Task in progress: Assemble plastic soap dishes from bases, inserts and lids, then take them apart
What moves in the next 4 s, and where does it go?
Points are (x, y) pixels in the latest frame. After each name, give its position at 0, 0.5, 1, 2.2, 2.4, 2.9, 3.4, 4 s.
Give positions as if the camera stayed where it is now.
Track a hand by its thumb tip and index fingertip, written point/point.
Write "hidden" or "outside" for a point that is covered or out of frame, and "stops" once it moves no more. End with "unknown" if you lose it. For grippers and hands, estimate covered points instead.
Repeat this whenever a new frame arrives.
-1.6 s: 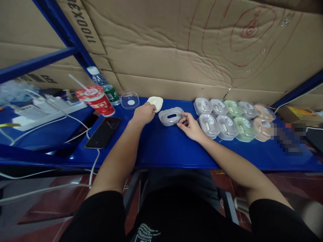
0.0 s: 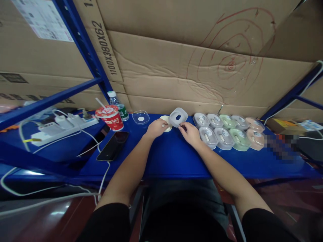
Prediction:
cream soap dish insert: (166, 123) (166, 125) (175, 122) (173, 119) stops
gray slotted soap dish base: (178, 117) (160, 114) (162, 118) (158, 119) stops
clear soap dish lid: (208, 136) (208, 136) (208, 136) (208, 136) (208, 136) (189, 134) (174, 136) (174, 134)
gray slotted soap dish base: (208, 138) (208, 138) (208, 138) (208, 138) (208, 138) (189, 138) (173, 139) (174, 138)
left hand: (167, 125)/(167, 125) (156, 117)/(153, 110) (158, 121)/(154, 119) (162, 122)/(151, 120) (164, 127)/(153, 120) (164, 124)/(155, 115) (174, 125)/(173, 119) (174, 125)/(173, 122)
right hand: (180, 127)/(179, 126) (170, 135)/(168, 124) (176, 132)/(178, 127) (179, 130)/(180, 120) (186, 126)/(189, 117) (178, 139)/(176, 128) (175, 144)/(176, 130) (176, 143)/(176, 128)

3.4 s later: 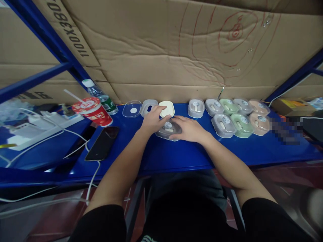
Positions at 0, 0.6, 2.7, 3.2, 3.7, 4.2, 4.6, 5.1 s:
clear soap dish lid: (169, 128) (170, 126) (177, 115) (176, 113) (179, 109) (128, 96) (131, 107) (130, 108)
gray slotted soap dish base: (168, 131) (170, 131) (172, 129) (172, 129) (172, 129) (170, 129) (171, 129) (171, 119)
cream soap dish insert: hidden hidden (173, 128) (173, 128) (173, 128) (170, 129) (171, 129) (172, 120)
right hand: (170, 136)/(171, 121) (172, 135)/(171, 119) (172, 124)/(175, 109) (173, 120)/(177, 107) (183, 112)/(184, 104) (170, 130)/(168, 118) (170, 135)/(167, 122) (172, 130)/(170, 116)

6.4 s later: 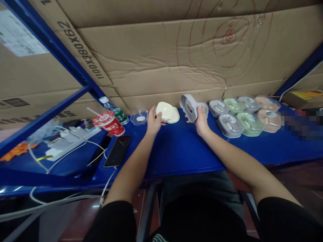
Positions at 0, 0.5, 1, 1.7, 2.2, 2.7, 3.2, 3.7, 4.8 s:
gray slotted soap dish base: (189, 108) (186, 110) (180, 107) (158, 112) stops
cream soap dish insert: (165, 111) (172, 114) (174, 113) stops
clear soap dish lid: (230, 124) (230, 124) (230, 124) (230, 124) (230, 124) (234, 122) (214, 128) (192, 128) (185, 115)
gray slotted soap dish base: (230, 126) (230, 126) (230, 126) (230, 126) (230, 126) (235, 125) (213, 132) (192, 133) (185, 133)
left hand: (161, 112)/(156, 107) (171, 120)/(170, 114) (179, 125)/(181, 123) (159, 121)/(157, 120) (159, 120)/(158, 118) (160, 120)/(159, 117) (162, 116)/(160, 112) (179, 130)/(176, 118) (179, 131)/(175, 116)
right hand: (199, 104)/(188, 106) (195, 107)/(185, 110) (185, 116)/(181, 107) (177, 127)/(176, 115) (180, 124)/(178, 114) (198, 118)/(207, 113) (195, 123)/(202, 115) (183, 134)/(183, 118) (193, 104)/(193, 110)

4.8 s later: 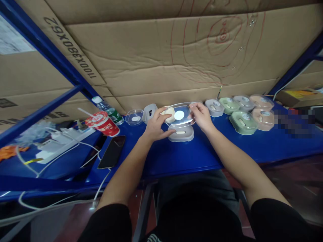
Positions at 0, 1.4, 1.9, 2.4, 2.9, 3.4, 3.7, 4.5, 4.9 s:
clear soap dish lid: (179, 115) (134, 116) (134, 115) (131, 117) stops
gray slotted soap dish base: (181, 133) (181, 133) (178, 133) (174, 119) (173, 125) (179, 110) (162, 100) (150, 112) (149, 113)
left hand: (175, 131)/(170, 116) (141, 117)/(133, 115) (140, 114)/(130, 110) (171, 123)/(170, 111) (160, 118)/(163, 112) (176, 129)/(168, 107) (165, 117)/(158, 115) (151, 118)/(151, 116) (152, 120)/(153, 117)
right hand: (188, 104)/(189, 110) (177, 123)/(177, 120) (178, 143)/(171, 125) (175, 128)/(175, 114) (176, 124)/(172, 120) (187, 106)/(187, 105) (179, 117)/(178, 113) (179, 136)/(176, 128) (180, 136)/(176, 128)

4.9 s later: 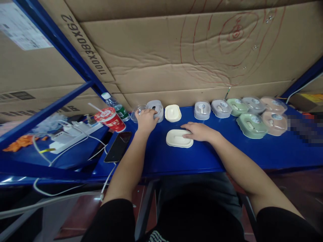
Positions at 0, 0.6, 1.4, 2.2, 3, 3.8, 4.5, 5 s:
cream soap dish insert: (179, 138) (179, 139) (182, 116) (171, 110) (171, 111) (167, 112) stops
clear soap dish lid: (202, 110) (202, 110) (202, 110) (202, 110) (201, 109) (196, 102) (135, 91) (131, 104)
left hand: (157, 118)/(158, 114) (155, 118)/(158, 113) (184, 131)/(182, 124) (170, 119)/(168, 116) (172, 121)/(170, 114) (178, 123)/(178, 113) (149, 106)/(145, 108) (140, 109)/(138, 109)
right hand: (184, 136)/(181, 127) (187, 134)/(183, 129) (190, 121)/(189, 112) (184, 122)/(184, 111) (196, 113)/(201, 104) (199, 106)/(199, 101) (198, 106)/(197, 104) (196, 107)/(194, 109)

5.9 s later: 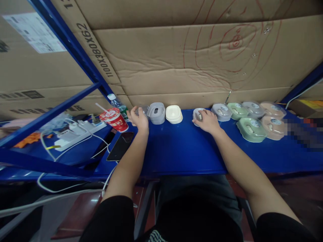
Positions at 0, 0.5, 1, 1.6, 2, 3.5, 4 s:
gray slotted soap dish base: (199, 116) (196, 115) (184, 111) (191, 104) (192, 105) (178, 99) (151, 102)
cream soap dish insert: (200, 116) (193, 114) (183, 111) (175, 108) (169, 103) (176, 118) (176, 118)
left hand: (139, 110)/(137, 108) (157, 110)/(154, 107) (183, 123)/(180, 123) (179, 120)/(176, 122) (171, 118)/(170, 116) (173, 118)/(174, 116) (156, 112)/(157, 107)
right hand: (193, 120)/(198, 112) (197, 117)/(195, 116) (187, 121)/(185, 117) (194, 114)/(193, 111) (194, 113)/(192, 110) (180, 127)/(178, 117) (186, 120)/(186, 113)

